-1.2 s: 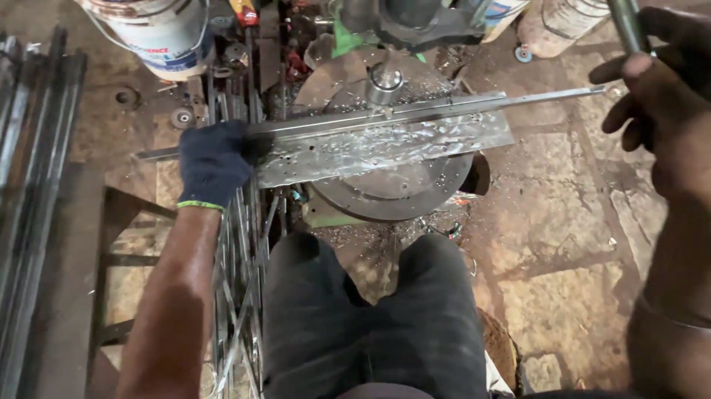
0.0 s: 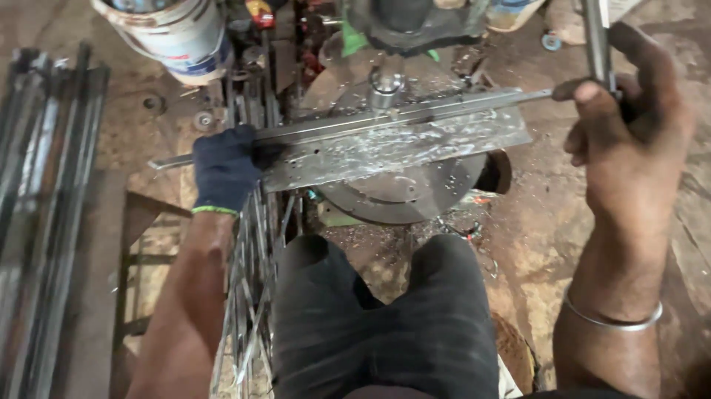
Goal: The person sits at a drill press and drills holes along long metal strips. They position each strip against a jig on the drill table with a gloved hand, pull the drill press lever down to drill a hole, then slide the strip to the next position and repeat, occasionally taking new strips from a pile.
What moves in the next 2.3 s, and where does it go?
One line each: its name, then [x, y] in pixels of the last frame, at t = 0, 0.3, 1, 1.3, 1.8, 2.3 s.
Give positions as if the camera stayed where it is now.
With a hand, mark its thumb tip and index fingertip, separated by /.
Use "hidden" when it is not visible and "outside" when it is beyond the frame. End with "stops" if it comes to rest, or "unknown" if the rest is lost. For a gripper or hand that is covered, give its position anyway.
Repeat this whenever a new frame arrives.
drill press lever handle: [599, 50] [591, 48] [593, 52] [605, 49] [574, 55] [589, 52]
left hand: [286, 148]/[263, 143] [279, 150]/[252, 149] stops
right hand: [583, 84]/[612, 34] [573, 93]/[595, 60] [578, 102]/[607, 73] [575, 106]/[610, 98] [555, 110]/[578, 106] [562, 108]/[578, 106]

